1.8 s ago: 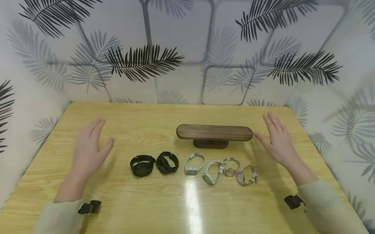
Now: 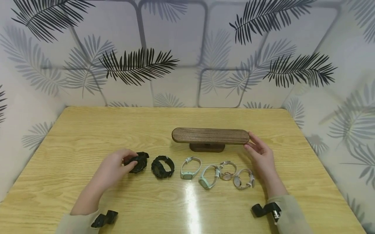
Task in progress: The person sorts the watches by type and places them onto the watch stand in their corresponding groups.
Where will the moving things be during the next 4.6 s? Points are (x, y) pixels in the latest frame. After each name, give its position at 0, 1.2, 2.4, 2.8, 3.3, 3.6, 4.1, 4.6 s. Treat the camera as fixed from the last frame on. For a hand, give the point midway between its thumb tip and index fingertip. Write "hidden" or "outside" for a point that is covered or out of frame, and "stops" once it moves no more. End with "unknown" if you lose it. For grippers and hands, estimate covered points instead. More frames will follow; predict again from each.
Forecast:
black digital watch: (138, 162) (169, 132) (185, 133) (195, 134) (200, 134) stops
left hand: (143, 156) (168, 126) (184, 132) (193, 133) (195, 135) (179, 140) (163, 161) (163, 163)

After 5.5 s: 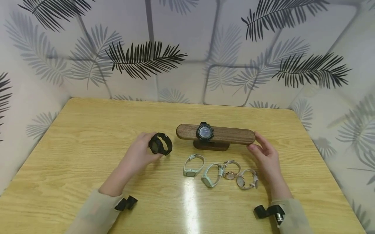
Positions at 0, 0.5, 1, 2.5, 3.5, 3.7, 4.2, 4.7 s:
black digital watch: (159, 144) (170, 138) (175, 136) (189, 132) stops
left hand: (163, 142) (172, 136) (178, 133) (186, 130) stops
right hand: (248, 138) (248, 137) (248, 137) (248, 138) (250, 136) (252, 134) (210, 167) (207, 173)

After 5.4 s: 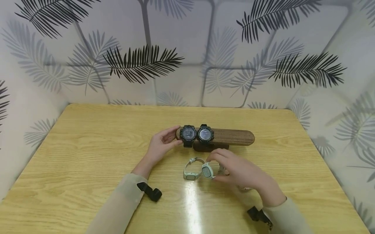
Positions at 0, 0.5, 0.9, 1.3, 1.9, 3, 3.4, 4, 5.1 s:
mint green square watch: (208, 171) (229, 146) (243, 137) (248, 134) (250, 134) (252, 137) (246, 137) (232, 136) (218, 135)
right hand: (209, 166) (229, 144) (241, 138) (245, 135) (244, 135) (241, 135) (237, 135) (226, 136) (215, 134)

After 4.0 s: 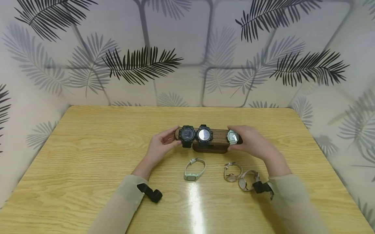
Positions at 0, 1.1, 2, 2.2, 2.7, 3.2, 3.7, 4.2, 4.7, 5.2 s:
mint green square watch: (233, 136) (219, 136) stops
mint green square watch: (194, 171) (194, 171) (194, 171) (194, 171) (191, 176) (192, 178) (190, 176) (192, 171) (206, 156) (241, 132)
right hand: (226, 136) (215, 135) (190, 168) (189, 170) (191, 172) (191, 174) (189, 172) (192, 169) (203, 154) (237, 132)

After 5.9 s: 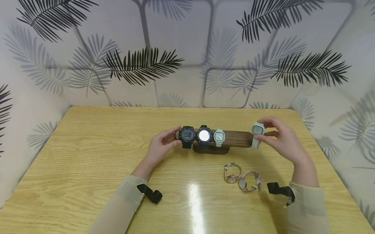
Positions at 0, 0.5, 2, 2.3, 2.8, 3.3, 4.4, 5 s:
mint green square watch: (258, 131) (254, 134) (251, 139) (244, 139) (233, 139) stops
right hand: (252, 129) (249, 132) (243, 137) (237, 137) (227, 137) (227, 138) (226, 137) (222, 169)

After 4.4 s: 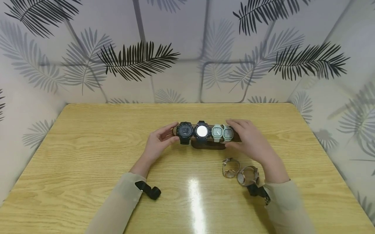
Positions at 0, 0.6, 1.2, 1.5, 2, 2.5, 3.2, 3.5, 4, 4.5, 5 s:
rose gold round watch: (231, 169) (231, 169) (228, 171) (228, 166) (237, 158) (254, 150) (260, 140) (255, 137) (252, 135) (250, 135) (244, 134)
right hand: (223, 132) (220, 164) (221, 169) (221, 165) (231, 154) (246, 143) (253, 133) (250, 131) (248, 129) (246, 134) (241, 134)

